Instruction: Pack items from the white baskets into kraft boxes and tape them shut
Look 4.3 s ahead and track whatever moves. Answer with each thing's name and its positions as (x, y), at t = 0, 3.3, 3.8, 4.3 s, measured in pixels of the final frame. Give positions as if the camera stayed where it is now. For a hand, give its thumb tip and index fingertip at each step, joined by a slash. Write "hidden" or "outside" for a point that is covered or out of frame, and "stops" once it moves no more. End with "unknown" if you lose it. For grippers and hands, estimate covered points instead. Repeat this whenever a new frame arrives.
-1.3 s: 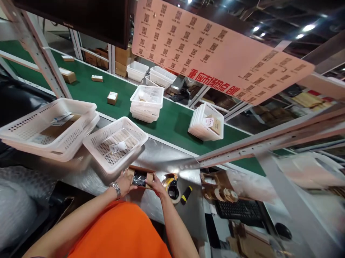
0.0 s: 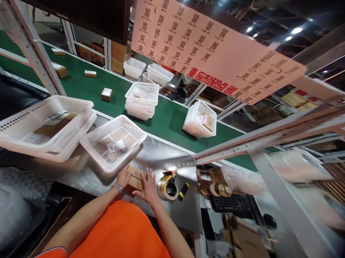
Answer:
small kraft box: (136, 179) (136, 188) (137, 189) (143, 188)
yellow tape dispenser: (169, 186) (148, 188) (148, 187) (160, 209)
left hand: (131, 171)/(130, 165) (133, 173)/(131, 173) (142, 182)/(143, 175) (136, 185)/(142, 175)
right hand: (133, 189)/(141, 172) (149, 195)/(149, 186) (150, 196)/(149, 186) (160, 214)/(156, 205)

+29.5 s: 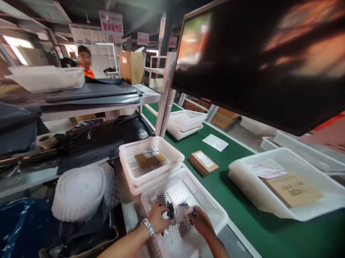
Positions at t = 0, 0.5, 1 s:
black parts in clear bags: (177, 212) (173, 216) (169, 225)
left hand: (173, 225)/(171, 215) (172, 238)/(164, 224) (169, 247)/(166, 237)
right hand: (190, 214)/(192, 216) (180, 214)/(178, 214) (177, 218)/(173, 217)

